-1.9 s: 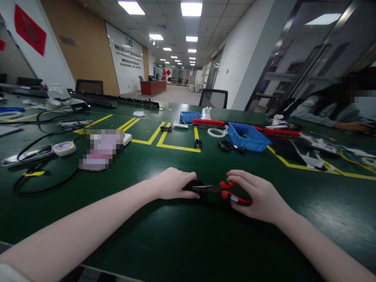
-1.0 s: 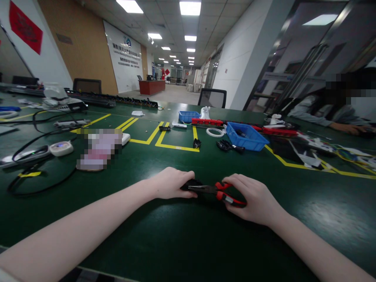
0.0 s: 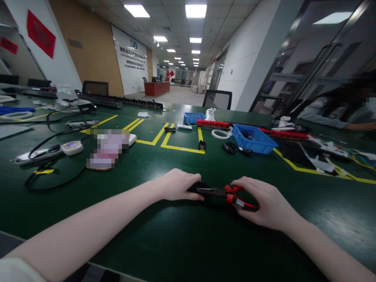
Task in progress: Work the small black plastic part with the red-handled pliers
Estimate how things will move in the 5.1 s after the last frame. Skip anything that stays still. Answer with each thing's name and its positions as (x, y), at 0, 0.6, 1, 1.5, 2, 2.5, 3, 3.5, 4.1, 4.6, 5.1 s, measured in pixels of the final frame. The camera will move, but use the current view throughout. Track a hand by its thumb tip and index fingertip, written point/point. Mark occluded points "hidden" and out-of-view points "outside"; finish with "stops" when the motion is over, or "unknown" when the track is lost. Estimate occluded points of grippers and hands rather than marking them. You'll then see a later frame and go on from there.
red-handled pliers: (228, 193) (227, 194) (229, 193) (231, 190) (230, 192) (231, 191) (227, 194) (227, 193) (229, 174) (235, 158) (239, 157)
small black plastic part: (198, 189) (198, 189) (197, 188) (198, 189) (197, 190) (197, 189) (197, 189) (197, 189) (196, 179) (196, 181) (193, 182)
left hand: (203, 200)/(196, 186) (203, 199)/(195, 186) (203, 198)/(196, 186) (202, 199)/(196, 186) (203, 200)/(195, 187) (204, 198)/(193, 187) (203, 198)/(194, 186) (204, 198)/(194, 186) (202, 185)/(193, 176) (200, 186)/(192, 179) (199, 191)/(187, 180)
right hand: (237, 202)/(231, 187) (233, 204)/(230, 185) (235, 201)/(231, 184) (237, 196)/(235, 180) (236, 198)/(234, 181) (237, 199)/(234, 183) (233, 201)/(229, 185) (234, 201)/(230, 184) (228, 186)/(233, 171) (239, 158)/(223, 161) (241, 157)/(228, 157)

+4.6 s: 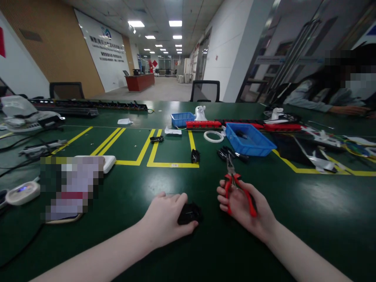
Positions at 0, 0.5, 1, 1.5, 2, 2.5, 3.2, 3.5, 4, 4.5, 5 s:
red-handled pliers: (234, 179) (238, 175) (251, 194) (224, 211) (222, 210) (217, 213) (218, 216) (216, 219) (214, 219) (214, 218) (213, 213)
small black plastic part: (190, 214) (186, 215) (184, 218) (183, 222) (186, 228) (185, 229) (183, 227) (183, 229) (184, 232) (182, 232) (181, 230)
left hand: (195, 221)/(185, 210) (195, 231)/(179, 212) (195, 245)/(199, 194) (189, 239)/(203, 200) (196, 247)/(202, 203) (197, 248)/(200, 204) (196, 249)/(192, 217) (195, 255)/(189, 220) (194, 259)/(189, 220) (193, 262)/(189, 224) (192, 257)/(189, 223)
right hand: (238, 178)/(220, 184) (240, 175)/(224, 174) (230, 193)/(231, 191) (227, 204)/(223, 207) (223, 202)/(220, 204) (216, 204)/(216, 206) (216, 206)/(218, 211) (215, 208)/(217, 213) (211, 211)/(216, 215) (202, 224)/(214, 214) (213, 213)/(212, 211)

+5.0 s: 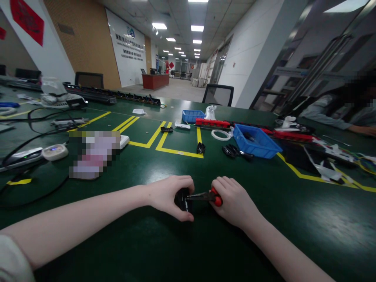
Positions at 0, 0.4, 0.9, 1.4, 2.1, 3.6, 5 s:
red-handled pliers: (213, 196) (216, 191) (216, 191) (216, 192) (216, 192) (221, 194) (221, 193)
small black plastic part: (183, 200) (187, 192) (188, 189) (190, 191) (190, 193) (190, 197) (189, 196)
left hand: (190, 221)/(190, 197) (198, 212)/(201, 175) (199, 211)/(201, 169) (202, 209)/(198, 179) (201, 212)/(201, 179) (202, 216)/(200, 184) (201, 216)/(199, 188)
right hand: (213, 196)/(212, 194) (215, 193)/(216, 192) (216, 191)/(218, 190) (214, 193)/(216, 190) (215, 193)/(216, 188) (219, 194)/(220, 193) (218, 193)/(220, 193)

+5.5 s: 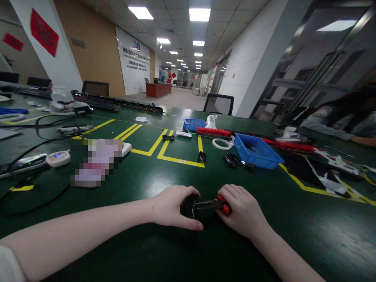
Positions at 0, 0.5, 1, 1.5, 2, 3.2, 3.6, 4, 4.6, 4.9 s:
small black plastic part: (190, 208) (189, 208) (190, 207) (190, 207) (190, 204) (189, 201) (189, 202) (189, 203) (190, 201) (192, 200)
left hand: (202, 230)/(201, 199) (202, 231)/(201, 199) (202, 228)/(200, 198) (203, 232)/(203, 193) (203, 226)/(201, 189) (203, 222)/(199, 192) (201, 229)/(201, 187) (201, 230)/(203, 183) (196, 217)/(204, 176) (195, 215)/(203, 179)

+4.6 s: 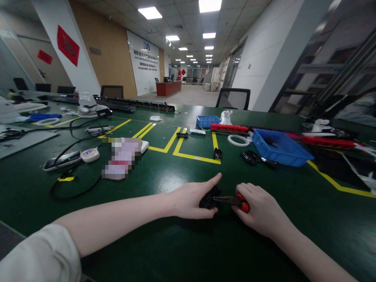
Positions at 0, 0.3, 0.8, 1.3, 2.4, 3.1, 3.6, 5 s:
left hand: (216, 213)/(223, 173) (215, 211)/(222, 176) (218, 215)/(221, 194) (220, 217)/(221, 199) (219, 217)/(220, 200) (220, 219)/(220, 200) stops
right hand: (234, 202)/(238, 201) (236, 201)/(238, 199) (234, 204)/(235, 201) (233, 204)/(233, 197) (234, 206)/(238, 204) (234, 207)/(234, 200) (231, 210)/(238, 199) (235, 198)/(237, 204)

